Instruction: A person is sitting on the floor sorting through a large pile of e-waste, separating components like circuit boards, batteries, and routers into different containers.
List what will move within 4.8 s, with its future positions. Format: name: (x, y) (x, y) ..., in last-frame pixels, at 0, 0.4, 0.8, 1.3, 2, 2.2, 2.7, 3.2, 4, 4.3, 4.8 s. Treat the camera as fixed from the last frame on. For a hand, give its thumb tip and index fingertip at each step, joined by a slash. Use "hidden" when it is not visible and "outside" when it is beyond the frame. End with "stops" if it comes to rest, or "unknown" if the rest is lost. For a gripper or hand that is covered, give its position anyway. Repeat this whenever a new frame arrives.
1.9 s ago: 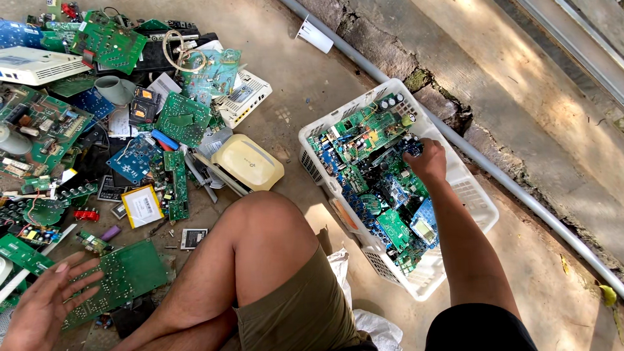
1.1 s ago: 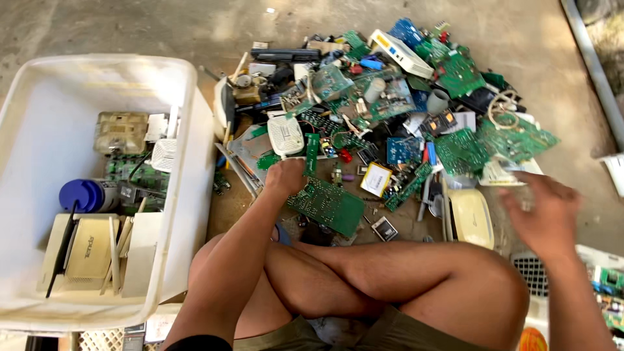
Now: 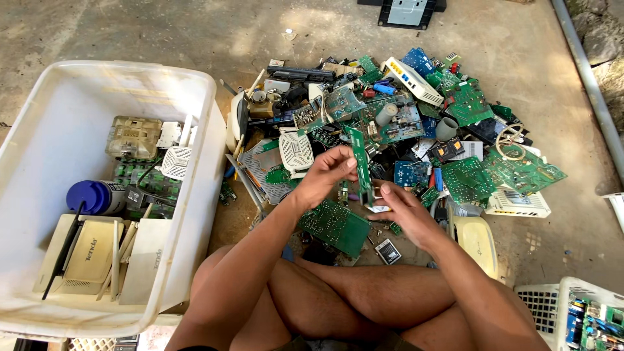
narrow green circuit board with round metal knob: (361, 166) (364, 173) (353, 185) (361, 183) outside outside hidden hidden hidden hidden hidden
large green rectangular circuit board: (333, 227) (333, 227) (333, 227) (333, 227) (333, 227) (333, 227) (333, 227) (341, 229) (378, 220) (380, 189) (367, 179)
left hand: (354, 159)/(358, 158) (352, 164)/(356, 163) (340, 149)/(343, 147) (344, 160)/(347, 156) (332, 214)/(328, 193) (334, 215)/(330, 193) (335, 213)/(329, 191) (316, 246)/(349, 207) (371, 213)/(373, 216) (312, 146)/(360, 177) (329, 162)/(335, 148)
right hand: (382, 187)/(367, 183) (377, 193)/(374, 189) (365, 212)/(363, 202) (364, 213)/(368, 198) outside outside outside outside (438, 219)/(423, 203) (440, 205)/(433, 196) (399, 230)/(393, 213)

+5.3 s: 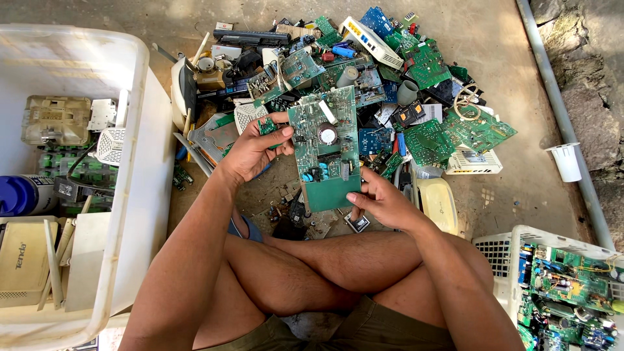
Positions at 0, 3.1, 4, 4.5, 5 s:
large green rectangular circuit board: (326, 149) outside outside stops
tiny green circuit board: (266, 125) (275, 148) (341, 166) (425, 193) outside
left hand: (288, 132)/(293, 118) (273, 141)/(287, 131) (328, 164)/(355, 146) (350, 175)/(360, 166) (295, 203)/(294, 182)
right hand: (354, 197)/(346, 179) outside (336, 181)/(350, 166) (416, 203)/(434, 177) outside

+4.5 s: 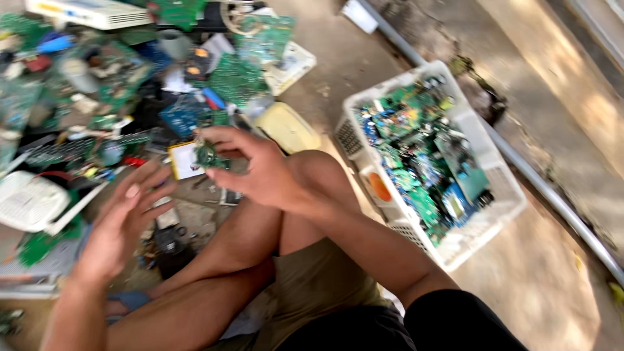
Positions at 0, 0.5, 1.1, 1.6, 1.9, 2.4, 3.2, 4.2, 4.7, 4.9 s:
tiny green circuit board: (208, 156) (488, 136) (458, 118) hidden hidden hidden hidden hidden hidden hidden
flat black battery: (174, 253) (174, 253) (174, 253) (174, 253) (174, 253) (170, 218) (124, 186) (112, 171) (133, 169) (93, 222)
left hand: (136, 189)/(155, 165) (156, 234)/(140, 215) (151, 243)/(138, 229) (143, 228)/(139, 218) (187, 232)/(153, 223) (150, 221)/(146, 218) (73, 180)/(80, 176) (87, 200)/(72, 181) (110, 207)/(107, 204) (31, 321)/(6, 303)
right hand: (209, 171)/(201, 135) (486, 137)/(499, 130) (450, 124)/(457, 114) (394, 81)/(399, 73) (201, 119)/(195, 103) (200, 203)/(180, 184) (139, 195)/(138, 197) (142, 169)/(135, 160) (160, 155)/(158, 137) (155, 160)/(148, 149)

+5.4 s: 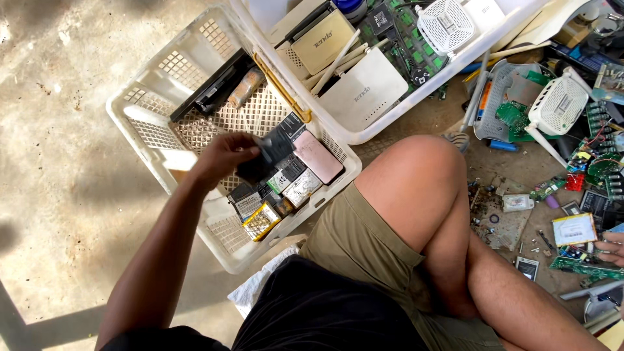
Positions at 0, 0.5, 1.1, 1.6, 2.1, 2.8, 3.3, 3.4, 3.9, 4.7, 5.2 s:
flat black battery: (263, 158) (326, 168) (326, 168) (326, 168) (326, 168) (326, 168) (326, 168) (326, 168) (326, 168) (326, 168) hidden
small white battery: (518, 202) (518, 202) (518, 202) (512, 218) outside outside outside (472, 145) (264, 170) (278, 184) hidden
small slim green circuit board: (548, 188) (548, 188) (548, 188) (548, 188) (548, 188) (545, 188) (532, 186) (527, 190) (530, 207) (535, 207) outside
left hand: (258, 150)/(265, 146) (318, 169)/(314, 166) (338, 180)/(327, 187) outside/(621, 193) outside outside (620, 138)/outside (472, 153)/(484, 120) (264, 166)/(267, 159) (293, 161)/(289, 160) outside
right hand: (607, 233)/(605, 222) (609, 236)/(610, 226) (541, 226)/(541, 205) (513, 221)/(532, 201) outside (546, 195)/(559, 191) (535, 194)/(544, 190) (528, 197)/(537, 192) (531, 210)/(539, 208) (536, 209)/(543, 206) outside

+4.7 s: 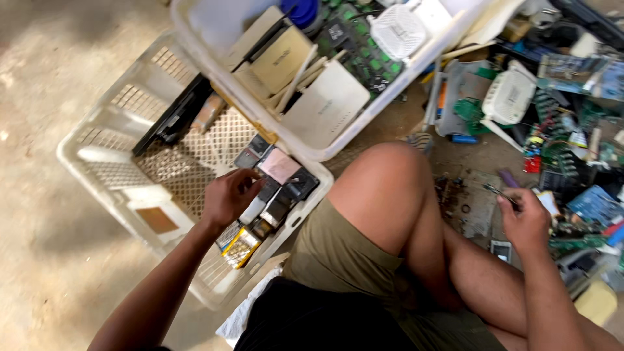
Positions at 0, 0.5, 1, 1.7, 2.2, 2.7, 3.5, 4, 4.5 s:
small slim green circuit board: (501, 195) outside outside outside outside hidden hidden hidden hidden
broken beige circuit board: (464, 203) (464, 203) (464, 203) (464, 203) (464, 203) (464, 203) (475, 197) (480, 186) outside
left hand: (265, 184)/(261, 183) outside/(605, 335) outside outside outside (601, 287)/(602, 275) (467, 175)/(460, 177) (589, 128)/(571, 126) outside
right hand: (503, 197)/(508, 193) outside outside outside outside outside (511, 204)/(509, 208) (515, 192)/(508, 190) outside

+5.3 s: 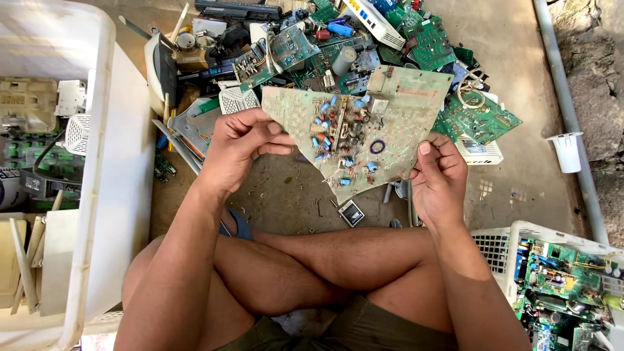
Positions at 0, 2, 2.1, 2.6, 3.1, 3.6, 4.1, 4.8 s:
broken beige circuit board: (359, 132) (595, 332) (611, 324) outside (606, 298) outside (620, 303) (620, 303)
left hand: (277, 125)/(278, 128) (273, 138)/(275, 137) (276, 140)/(277, 139) (287, 145)/(290, 142) (282, 149)/(286, 145) (291, 157)/(294, 153) (300, 194)/(293, 177) (313, 195)/(313, 171)
right hand: (425, 145)/(426, 143) outside outside outside (605, 340)/(602, 335) (614, 330)/outside (559, 249)/(577, 242) (420, 198)/(450, 187)

